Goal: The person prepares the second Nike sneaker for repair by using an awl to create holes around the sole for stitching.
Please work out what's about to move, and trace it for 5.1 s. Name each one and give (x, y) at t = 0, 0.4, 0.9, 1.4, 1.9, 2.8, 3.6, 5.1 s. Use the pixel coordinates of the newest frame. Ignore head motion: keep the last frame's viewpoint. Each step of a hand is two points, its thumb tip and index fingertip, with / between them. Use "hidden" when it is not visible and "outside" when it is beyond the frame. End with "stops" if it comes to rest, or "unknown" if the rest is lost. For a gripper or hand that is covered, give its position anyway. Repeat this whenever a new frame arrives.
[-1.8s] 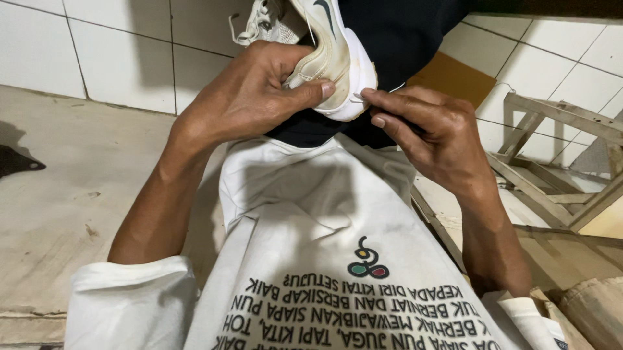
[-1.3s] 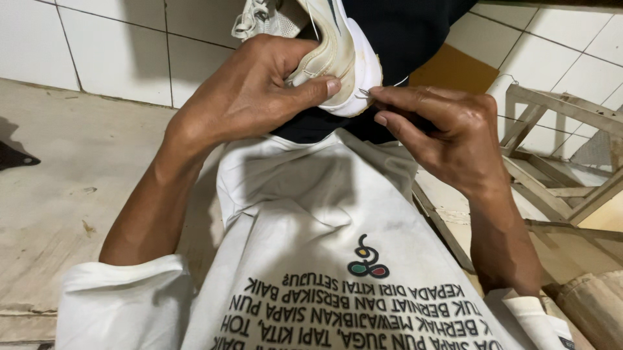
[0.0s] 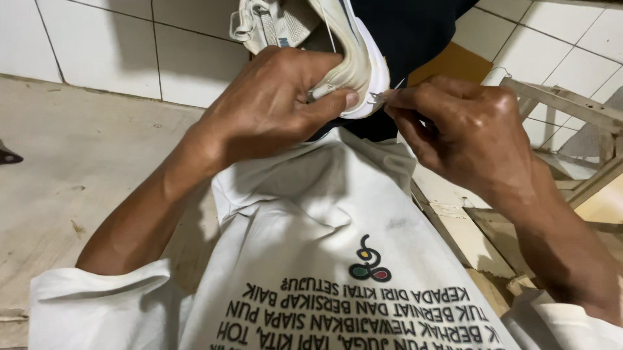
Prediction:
white Nike sneaker: (326, 34) (312, 37) (338, 49) (319, 41) (317, 40) (298, 37) (306, 41) (323, 43)
stitching awl: (404, 109) (385, 110) (404, 97) (412, 89) (408, 117) (390, 115) (400, 121) (403, 114)
white stitching thread: (329, 34) (329, 34) (315, 27) (290, 48) (313, 96) hidden hidden hidden
left hand: (355, 95)/(318, 109) (351, 97)/(319, 113) (332, 106)/(302, 87) (250, 36)/(244, 39) (306, 88)/(314, 81) (336, 109)/(336, 117) (331, 117)/(331, 123) (327, 98)/(314, 107)
right hand: (391, 110)/(390, 100) (382, 96)/(381, 103) (385, 93)/(386, 86) (390, 91)/(389, 81) (385, 119)/(381, 110) (370, 123)/(369, 114) (379, 120)/(380, 110) (383, 114)/(384, 74)

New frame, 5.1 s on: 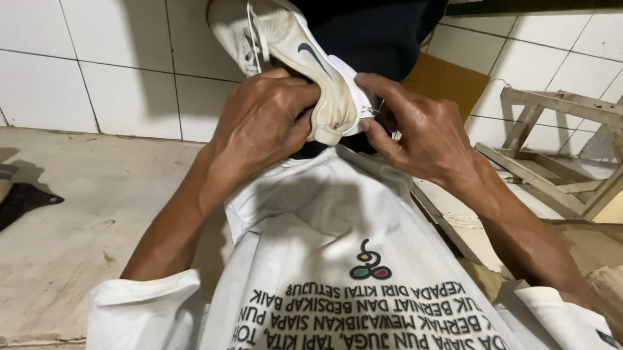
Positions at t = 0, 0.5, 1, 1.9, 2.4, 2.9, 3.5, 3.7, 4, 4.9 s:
white Nike sneaker: (300, 58) (297, 56) (294, 50) (326, 99) (315, 66) (319, 62) (330, 72) (334, 74) (326, 79) (333, 94)
stitching awl: (385, 116) (457, 104) (455, 102) (483, 70) outside (559, 38) (415, 116) (449, 115) (405, 110) (390, 135)
white stitching thread: hidden (405, 101) (388, 95) (388, 98) (389, 61) (398, 63) (395, 89) (408, 93) (373, 110) (367, 131)
left hand: (310, 108)/(298, 119) (297, 111)/(295, 122) (282, 107)/(284, 117) (304, 100)/(314, 108) (292, 74)/(300, 73) (300, 71)/(316, 59) (327, 99)/(320, 112) (330, 89)/(309, 105) (306, 90)/(295, 98) (308, 117)/(316, 120)
right hand: (366, 118)/(362, 81) (439, 98)/(443, 62) (432, 107)/(439, 92) (457, 56)/(468, 44) outside (534, 12)/outside (408, 77)/(406, 92) (440, 74)/(433, 104) (387, 112)/(406, 118) (365, 126)/(367, 122)

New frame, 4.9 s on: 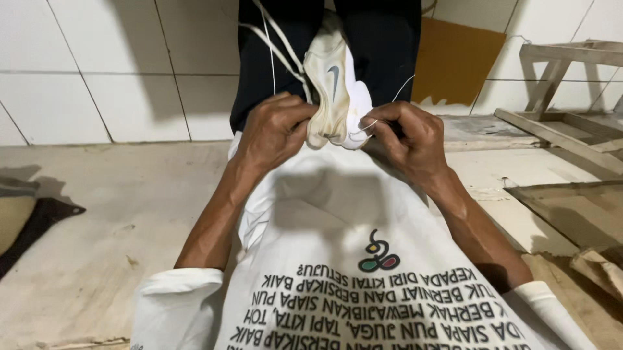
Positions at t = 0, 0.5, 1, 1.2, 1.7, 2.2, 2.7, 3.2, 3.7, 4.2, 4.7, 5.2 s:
white Nike sneaker: (334, 89) (339, 101) (326, 93) (322, 100) (328, 100) (343, 92) (342, 95) (346, 109) (349, 108) (351, 74) (329, 73) (315, 75)
stitching awl: (393, 126) (394, 136) (567, 70) (522, 83) (424, 110) (417, 110) (387, 103) (384, 115) (388, 122) (411, 95) (418, 114) (396, 130)
white stitching thread: (370, 124) (297, 118) (446, 102) (467, 114) (382, 125) (372, 117) (353, 106) (355, 114) (359, 119) (377, 96) (383, 110) (384, 97)
left hand: (311, 114)/(319, 117) (276, 111)/(283, 118) (308, 130)/(320, 126) (290, 140)/(296, 145) (310, 131)/(317, 132) (328, 118)/(329, 122) (323, 88)/(304, 88) (319, 78)/(310, 80) (309, 79)/(296, 79) (353, 127)/(345, 102) (337, 137)/(330, 119) (332, 133)/(334, 123)
right hand: (367, 119)/(369, 115) (375, 123)/(376, 120) (551, 52)/(550, 58) outside/(617, 67) (413, 109)/(403, 106) (385, 113)/(389, 108) (354, 99)/(369, 102) (355, 109)/(367, 113) (359, 112)/(369, 115) (379, 91)/(387, 95) (386, 105)/(395, 104) (390, 135)/(374, 112)

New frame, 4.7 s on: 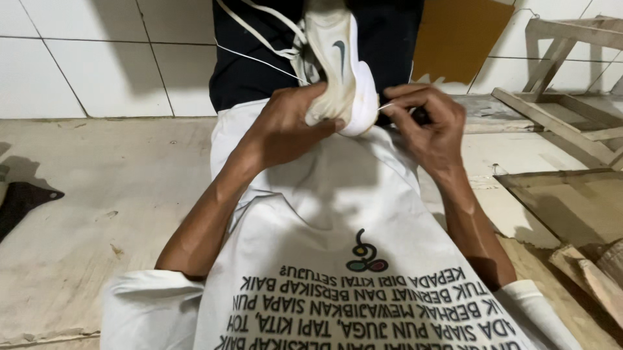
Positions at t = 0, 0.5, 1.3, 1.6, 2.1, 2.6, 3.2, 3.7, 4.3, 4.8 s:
white Nike sneaker: (336, 60) (326, 57) (334, 58) (334, 57) (336, 57) (339, 60) (332, 61) (334, 68) (332, 82) (319, 87)
stitching awl: (417, 115) (398, 125) (392, 131) (392, 129) (397, 125) (401, 127) (385, 125) (376, 128) (384, 157) (381, 154)
white stitching thread: (385, 106) (395, 88) (395, 88) (395, 88) (395, 88) (395, 88) (395, 88) (395, 88) (395, 88) (291, 114)
left hand: (336, 127)/(331, 109) (337, 119)/(337, 112) (337, 114)/(334, 112) (340, 115)/(334, 116) (338, 121)/(327, 125) (344, 120)/(334, 123) (354, 117)/(348, 117) (352, 125)/(347, 123) (332, 116)/(315, 102) (267, 35)/(264, 16)
right hand: (386, 102)/(395, 103) (391, 131)/(379, 105) (376, 130)/(364, 112) (378, 129)/(365, 114) (379, 127)/(367, 114) (386, 131)/(379, 118) (380, 129)/(380, 130) (371, 127)/(374, 128) (370, 157)/(368, 147) (372, 153)/(367, 147)

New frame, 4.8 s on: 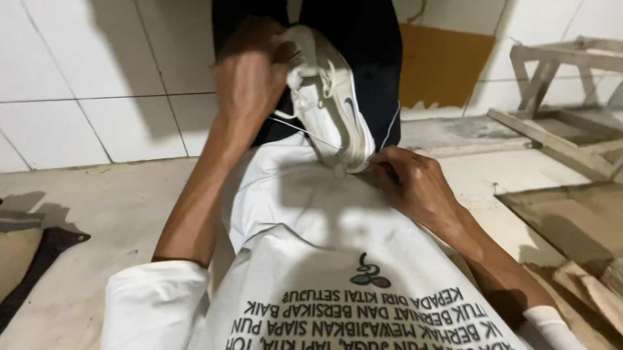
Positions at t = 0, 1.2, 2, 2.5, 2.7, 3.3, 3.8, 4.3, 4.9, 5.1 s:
stitching awl: (387, 169) (388, 156) (381, 155) (373, 168) (370, 168) (381, 165) (380, 159) (379, 152) (375, 156) (372, 155)
white stitching thread: (302, 131) (319, 123) (332, 130) (256, 124) (250, 122) (255, 115) (265, 110) (262, 108) (322, 134) (331, 123)
left hand: (279, 50)/(277, 32) (305, 108)/(309, 115) (315, 120)/(316, 121) (334, 153)/(339, 151) (328, 155)/(330, 156) (334, 152)/(338, 150) (331, 147)/(329, 152) (334, 145)/(334, 148) (315, 112)/(310, 127) (341, 149)/(331, 131)
right hand: (379, 168)/(374, 162) (373, 153)/(376, 151) (367, 152)/(367, 151) (358, 167)/(362, 165) (356, 167)/(360, 165) (361, 161)/(368, 160) (366, 158)/(366, 126) (364, 156)/(373, 130) (359, 157)/(365, 124) (358, 160)/(361, 122)

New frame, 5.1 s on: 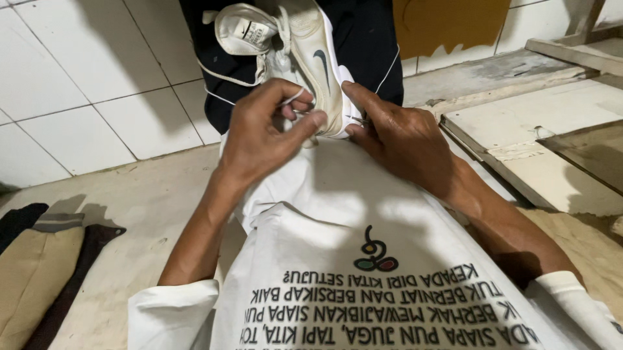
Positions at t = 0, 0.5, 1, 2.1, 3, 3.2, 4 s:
white Nike sneaker: (307, 63) (316, 53) (308, 55) (305, 59) (300, 63) (298, 61) (288, 66)
stitching awl: (362, 122) (387, 113) (397, 110) (396, 116) (491, 58) (508, 47) (364, 92)
white stitching thread: (294, 97) (241, 91) (375, 96) (364, 104) (443, 29) (373, 78) (278, 101)
left hand: (324, 121)/(310, 103) (349, 116)/(324, 105) (348, 119)/(302, 102) (339, 123)/(300, 107) (333, 123)/(291, 110) (332, 126)/(290, 111) (319, 129)/(273, 110)
right hand: (349, 129)/(344, 86) (377, 112)/(368, 103) (387, 119)/(392, 95) (371, 122)/(368, 111) outside (487, 45)/(485, 36) (329, 97)/(339, 90)

